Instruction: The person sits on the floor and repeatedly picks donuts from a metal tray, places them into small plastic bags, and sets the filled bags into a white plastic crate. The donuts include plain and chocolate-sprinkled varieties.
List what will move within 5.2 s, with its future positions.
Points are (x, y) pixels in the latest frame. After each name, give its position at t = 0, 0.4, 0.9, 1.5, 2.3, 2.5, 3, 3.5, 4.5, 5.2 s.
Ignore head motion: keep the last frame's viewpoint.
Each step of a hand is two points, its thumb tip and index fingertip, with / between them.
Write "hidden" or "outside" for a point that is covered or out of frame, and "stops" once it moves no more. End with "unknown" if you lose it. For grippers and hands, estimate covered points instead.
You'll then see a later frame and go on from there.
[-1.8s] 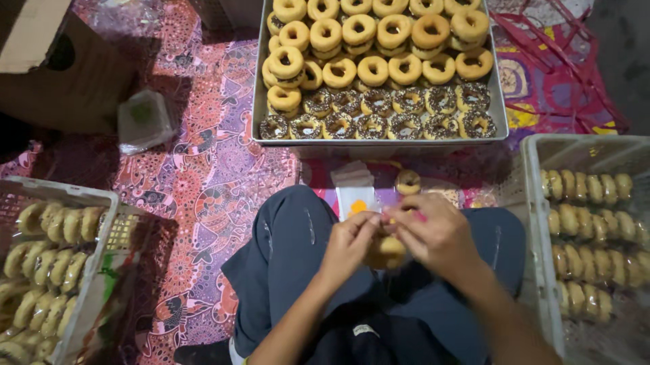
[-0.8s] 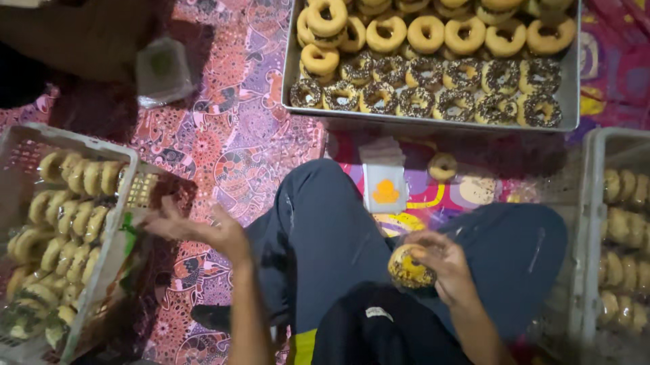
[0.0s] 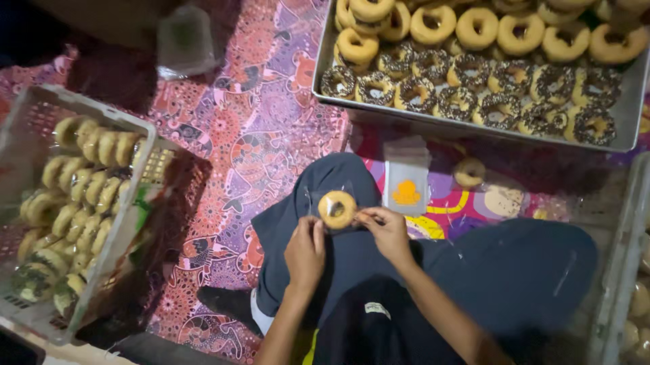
bagged chocolate-sprinkled donut: (337, 209) (388, 213) (485, 180) stops
chocolate-sprinkled donut: (372, 5) (372, 5) (372, 5) (372, 5) (412, 171) (425, 222) (469, 248) (466, 230) outside (356, 224)
clear plastic bag with yellow logo: (406, 185) (406, 185) (407, 182) (379, 191) (356, 164) (412, 178) (465, 205) (460, 212) (442, 355) (355, 219)
left hand: (317, 222)/(315, 223) (366, 240)/(362, 220) (402, 208)/(395, 171) (370, 183)/(359, 168) (337, 137)/(359, 129) (389, 147)/(410, 136) (477, 208)/(477, 173) (465, 230)/(463, 209) (460, 345)/(472, 348) (338, 240)/(336, 237)
right hand: (361, 213)/(358, 209) (401, 217)/(406, 200) (409, 174)/(412, 168) (393, 224)/(390, 193) (441, 171)/(418, 160) (452, 219)/(434, 204) (487, 237)/(477, 212) (485, 262)/(519, 233) (454, 342)/(448, 287) (383, 230)/(379, 223)

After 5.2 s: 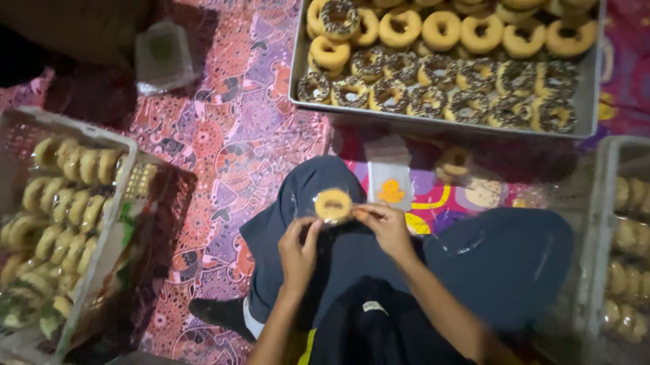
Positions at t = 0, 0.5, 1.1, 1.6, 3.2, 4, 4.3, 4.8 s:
bagged chocolate-sprinkled donut: (455, 160) (455, 160) (574, 260) outside hidden hidden hidden hidden
chocolate-sprinkled donut: (333, 206) (418, 195) (458, 192) outside hidden hidden hidden hidden
clear plastic bag with yellow logo: (333, 204) (420, 194) (469, 191) outside hidden hidden hidden hidden
bagged donut: (452, 171) (452, 171) (589, 273) outside hidden hidden hidden hidden
left hand: (317, 223)/(315, 221) (399, 202)/(395, 193) (441, 204)/(445, 189) (364, 214)/(377, 197) (389, 158)/(374, 150) (381, 146)/(381, 141) (379, 152)/(376, 149) (376, 177)/(362, 159)
right hand: (361, 213)/(357, 207) (431, 200)/(432, 189) (469, 205)/(462, 193) outside (444, 205)/(450, 185) (401, 207)/(420, 178) (394, 210)/(416, 178) (403, 185)/(417, 163)

